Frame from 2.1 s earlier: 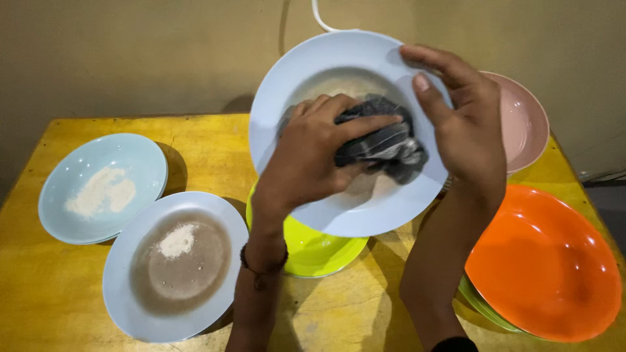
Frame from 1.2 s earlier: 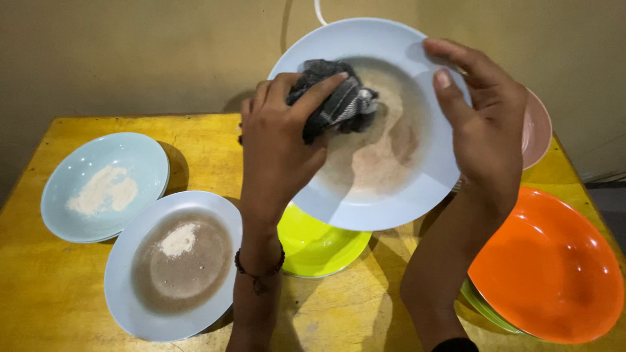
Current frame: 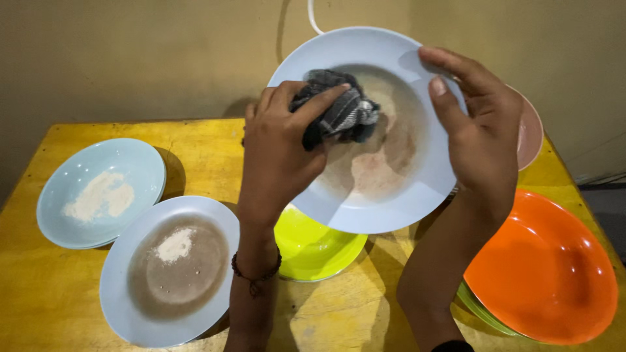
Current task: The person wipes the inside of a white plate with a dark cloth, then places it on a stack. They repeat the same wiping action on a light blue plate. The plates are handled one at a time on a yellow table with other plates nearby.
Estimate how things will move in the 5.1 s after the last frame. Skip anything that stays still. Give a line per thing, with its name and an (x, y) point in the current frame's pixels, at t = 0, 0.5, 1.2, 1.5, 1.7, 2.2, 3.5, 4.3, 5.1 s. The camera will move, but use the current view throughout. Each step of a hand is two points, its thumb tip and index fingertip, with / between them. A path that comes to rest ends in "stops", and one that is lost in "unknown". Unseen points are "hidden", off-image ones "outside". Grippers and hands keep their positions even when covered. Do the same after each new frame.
pale blue plate with stained center: (364, 130) (361, 134) (367, 120) (375, 109) (354, 118) (354, 112) (346, 137) (373, 120) (349, 136)
dark checked cloth: (331, 110) (333, 106) (323, 95) (345, 167) (391, 152) (352, 157) (369, 129) (325, 108) (366, 136)
left hand: (333, 143)/(345, 89) (333, 139)/(344, 82) (324, 126)/(331, 70) (336, 190)/(365, 152) (381, 180)/(409, 136) (344, 186)/(377, 141) (368, 165)/(388, 115) (319, 138)/(337, 87) (359, 173)/(386, 121)
right hand: (429, 85)/(427, 54) (424, 86)/(422, 53) (430, 79)/(435, 46) (444, 73)/(451, 39) (420, 78)/(421, 48) (428, 69)/(433, 36) (407, 92)/(404, 61) (445, 86)/(448, 52) (412, 94)/(407, 60)

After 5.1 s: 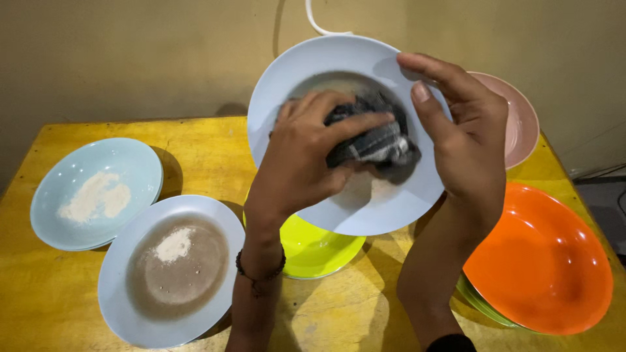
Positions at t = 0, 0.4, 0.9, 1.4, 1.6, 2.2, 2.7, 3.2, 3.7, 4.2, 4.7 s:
pale blue plate with stained center: (350, 135) (372, 121) (370, 121) (370, 121) (363, 126) (364, 124) (356, 124) (370, 117) (373, 117) (376, 119) (358, 128)
dark checked cloth: (367, 135) (349, 128) (337, 111) (322, 100) (349, 131) (350, 125) (351, 118) (337, 106) (336, 107) (339, 103) (359, 120)
left hand: (360, 173)/(387, 120) (351, 166)/(370, 117) (319, 138)/(355, 94) (319, 131)/(335, 81) (350, 169)/(372, 118) (348, 166)/(370, 113) (349, 156)/(367, 101) (331, 143)/(351, 87) (333, 143)/(351, 89) (340, 137)/(354, 83) (357, 158)/(377, 101)
right hand: (413, 92)/(408, 58) (443, 75)/(447, 42) (442, 79)/(447, 46) (440, 81)/(442, 47) (431, 84)/(433, 50) (435, 83)/(437, 47) (424, 81)/(424, 46) (443, 79)/(451, 44) (448, 79)/(454, 45) (449, 80)/(456, 45) (429, 87)/(429, 54)

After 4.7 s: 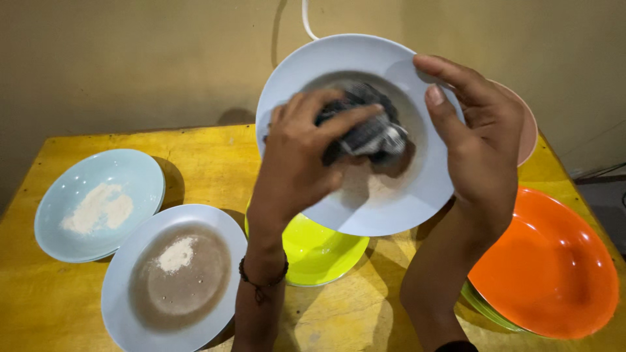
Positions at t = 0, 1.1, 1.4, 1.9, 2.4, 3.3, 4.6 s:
pale blue plate with stained center: (358, 135) (357, 139) (371, 130) (376, 129) (368, 134) (369, 131) (371, 124)
dark checked cloth: (359, 127) (368, 132) (345, 122) (339, 111) (357, 116) (361, 134) (377, 148)
left hand: (357, 164)/(376, 108) (363, 169)/(389, 116) (340, 158)/(362, 106) (338, 144)/(355, 92) (355, 156)/(373, 100) (362, 175)/(384, 123) (372, 183)/(400, 134)
right hand: (426, 94)/(425, 62) (422, 96)/(418, 66) (440, 89)/(444, 55) (446, 91)/(449, 58) (437, 99)/(437, 67) (435, 92)/(438, 58) (441, 92)/(446, 58)

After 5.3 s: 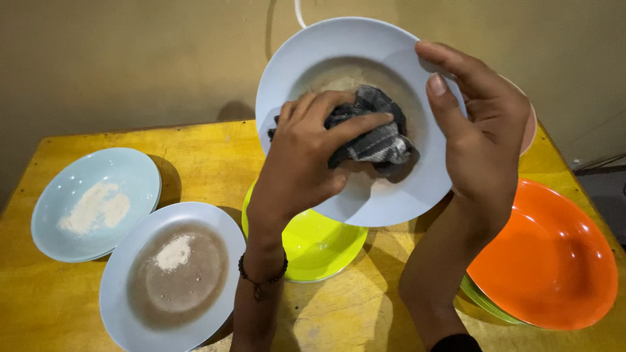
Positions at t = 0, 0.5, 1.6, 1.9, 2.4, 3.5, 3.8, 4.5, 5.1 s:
pale blue plate with stained center: (360, 122) (360, 124) (365, 125) (357, 134) (356, 134) (353, 133) (368, 124) (354, 133) (351, 134)
dark checked cloth: (364, 128) (353, 120) (352, 119) (360, 115) (371, 121) (373, 132) (343, 112) (366, 126) (369, 130)
left hand: (364, 171)/(389, 117) (356, 162)/(373, 104) (355, 157)/(372, 104) (353, 154)/(378, 99) (362, 163)/(387, 108) (366, 171)/(394, 114) (342, 151)/(360, 96) (360, 165)/(387, 112) (355, 168)/(387, 119)
right hand: (427, 80)/(430, 44) (430, 82)/(432, 48) (441, 88)/(443, 53) (426, 89)/(421, 56) (419, 91)/(415, 54) (416, 92)/(414, 58) (441, 89)/(444, 53) (416, 95)/(416, 59) (413, 93)/(409, 59)

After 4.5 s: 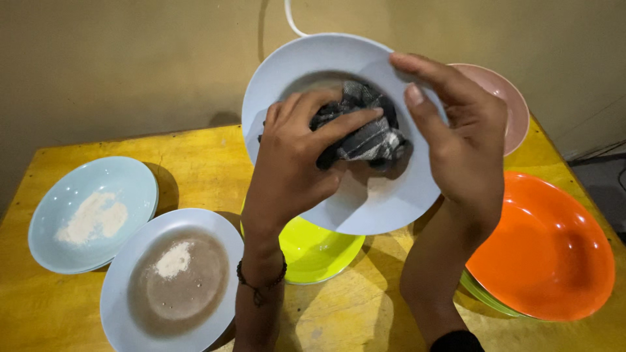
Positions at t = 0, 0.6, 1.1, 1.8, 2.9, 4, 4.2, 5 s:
pale blue plate with stained center: (345, 134) (343, 135) (338, 139) (346, 117) (342, 131) (353, 122) (359, 119) (347, 129)
dark checked cloth: (357, 126) (361, 130) (359, 135) (358, 120) (323, 102) (348, 110) (330, 106) (365, 127)
left hand: (353, 165)/(377, 111) (349, 169)/(377, 119) (342, 170)/(378, 123) (350, 157)/(380, 105) (320, 138)/(331, 79) (348, 143)/(359, 79) (335, 137)/(337, 78) (361, 168)/(384, 109)
right hand: (406, 93)/(403, 58) (402, 92)/(396, 58) (396, 100)/(391, 67) (411, 80)/(409, 46) (394, 75)/(387, 48) (419, 72)/(415, 43) (426, 70)/(423, 39) (401, 85)/(394, 56)

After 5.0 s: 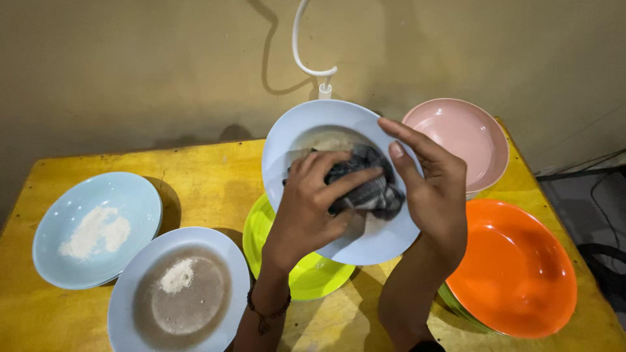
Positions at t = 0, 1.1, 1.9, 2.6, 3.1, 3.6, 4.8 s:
pale blue plate with stained center: (344, 182) (346, 176) (369, 157) (344, 175) (354, 177) (355, 174) (346, 148)
dark checked cloth: (360, 182) (354, 169) (336, 172) (350, 152) (372, 164) (372, 165) (335, 149)
left hand: (355, 214)/(377, 171) (352, 198)/(364, 150) (336, 200)/(350, 158) (360, 170)/(331, 118) (375, 205)/(322, 119) (293, 153)/(289, 139) (292, 149)/(287, 141)
right hand: (391, 149)/(386, 124) (401, 143)/(398, 116) (439, 131)/(444, 103) (392, 148)/(390, 123) (388, 175)/(405, 129) (392, 161)/(418, 124) (318, 167)/(372, 116)

